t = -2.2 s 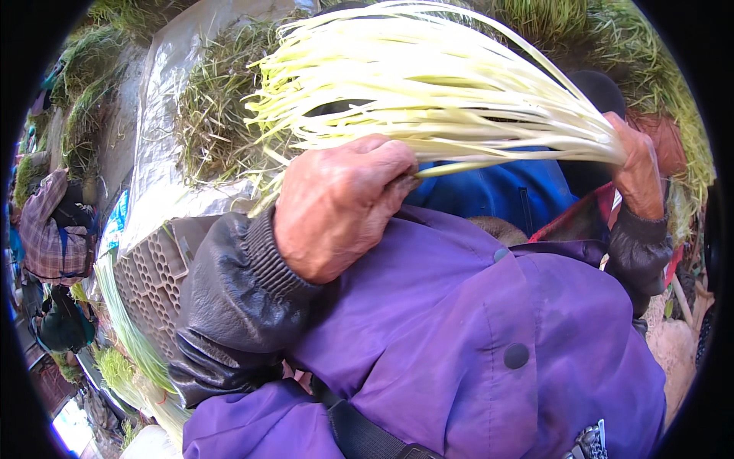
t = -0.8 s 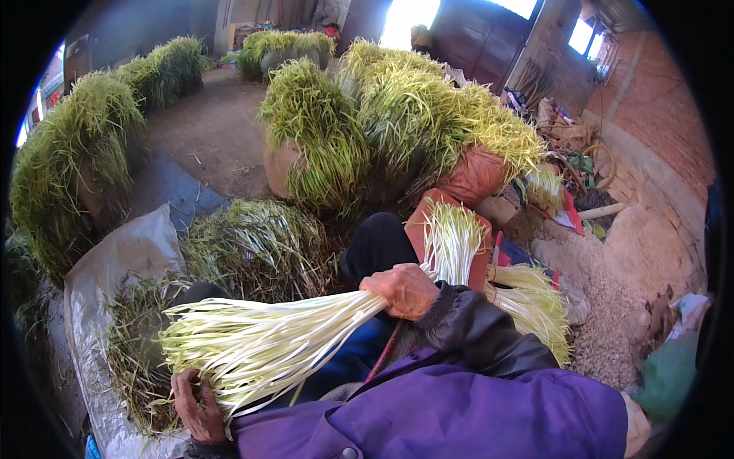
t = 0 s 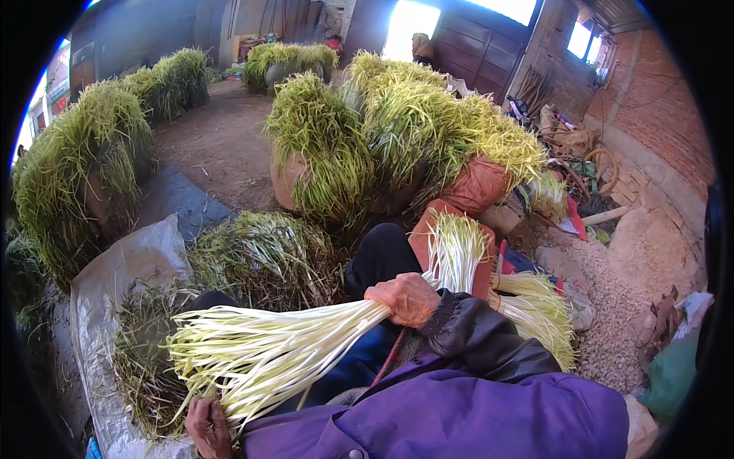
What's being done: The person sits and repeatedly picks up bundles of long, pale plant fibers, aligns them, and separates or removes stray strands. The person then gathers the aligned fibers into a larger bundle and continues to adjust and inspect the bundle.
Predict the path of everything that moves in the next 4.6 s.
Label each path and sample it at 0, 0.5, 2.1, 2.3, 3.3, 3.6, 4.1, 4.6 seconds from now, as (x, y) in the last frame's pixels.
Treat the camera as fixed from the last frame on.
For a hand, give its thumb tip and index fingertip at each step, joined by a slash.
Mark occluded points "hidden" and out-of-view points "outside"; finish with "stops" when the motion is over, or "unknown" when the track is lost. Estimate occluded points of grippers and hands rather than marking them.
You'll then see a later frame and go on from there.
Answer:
bundle of long pale yellow chives: (275, 348) (275, 346) (274, 349) (274, 349) (275, 341) (261, 352) (267, 348) (268, 348)
left hand: (214, 405)/(214, 405) (213, 411)/(216, 399) (194, 419)/(190, 408) (194, 421)/(188, 409) (174, 414)/(171, 399) (206, 378)/(200, 368) (222, 369)/(217, 357) (220, 370)/(218, 357)
right hand: (379, 307)/(378, 301) (377, 308)/(375, 301) (380, 306)/(378, 302) (380, 306)/(378, 302) (393, 280)/(387, 274) stops

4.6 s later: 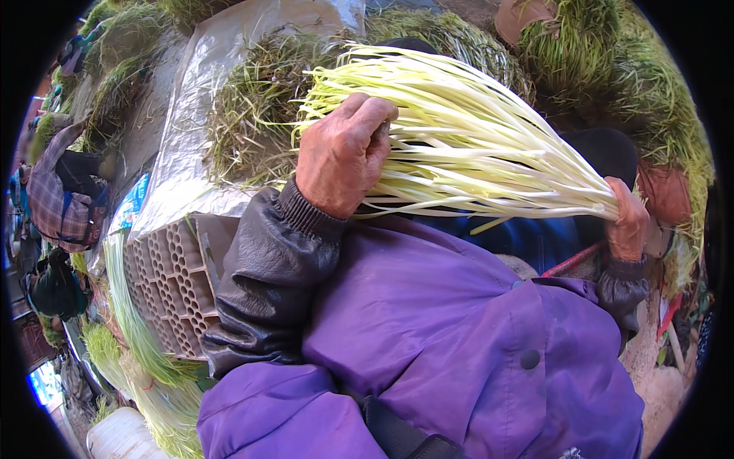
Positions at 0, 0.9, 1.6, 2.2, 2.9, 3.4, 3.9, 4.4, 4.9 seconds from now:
bundle of long pale yellow chives: (456, 143) (457, 143) (442, 142) (447, 142) (455, 149) (462, 142) (455, 145) stops
left hand: (381, 129)/(393, 111) (307, 130)/(306, 133) (300, 135)/(305, 118) (259, 159)/(267, 130) (317, 185)/(321, 168) (262, 189)/(257, 177) (352, 169)/(343, 118) (341, 163)/(347, 143) (350, 157)/(347, 146)
right hand: (609, 195)/(607, 181) (607, 195)/(607, 181) (611, 194)/(610, 180) (613, 194)/(614, 180) (618, 201)/(626, 187) stops

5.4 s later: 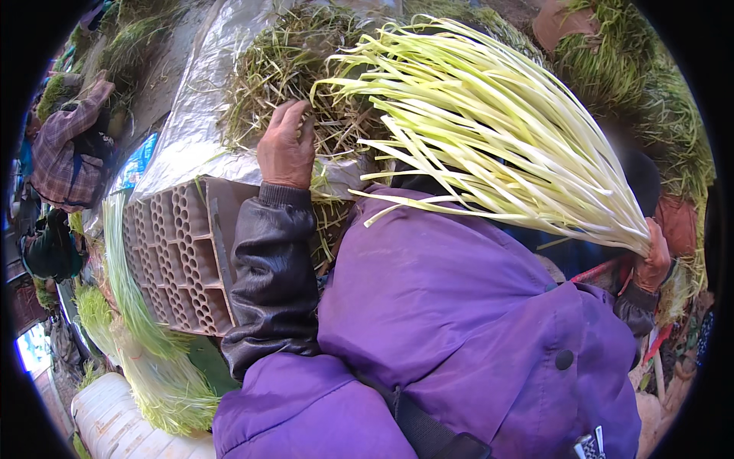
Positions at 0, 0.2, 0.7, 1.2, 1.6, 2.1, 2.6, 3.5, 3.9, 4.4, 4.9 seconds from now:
bundle of long pale yellow chives: (495, 138) (497, 137) (506, 148) (521, 154) (520, 153) (522, 153) (520, 153) (519, 153) (519, 153) (513, 149) (495, 147)
left hand: (313, 121)/(306, 99) (365, 105)/(361, 66) (362, 113)/(363, 92) (347, 103)/(359, 90) (349, 104)/(362, 96) (341, 110)/(354, 101) (342, 120)/(349, 105) (310, 159)/(318, 137) (313, 173)/(317, 155) (313, 157)/(309, 163) (329, 97)/(331, 84)
right hand: (638, 232)/(649, 217) (638, 233)/(649, 220) (639, 233)/(642, 225) (631, 232)/(637, 228) (632, 232)/(638, 229) (634, 234)/(639, 229) (630, 233)/(635, 228) (631, 235)/(638, 228) (631, 235)/(637, 228) (634, 234)/(637, 229) (639, 233)/(643, 226)

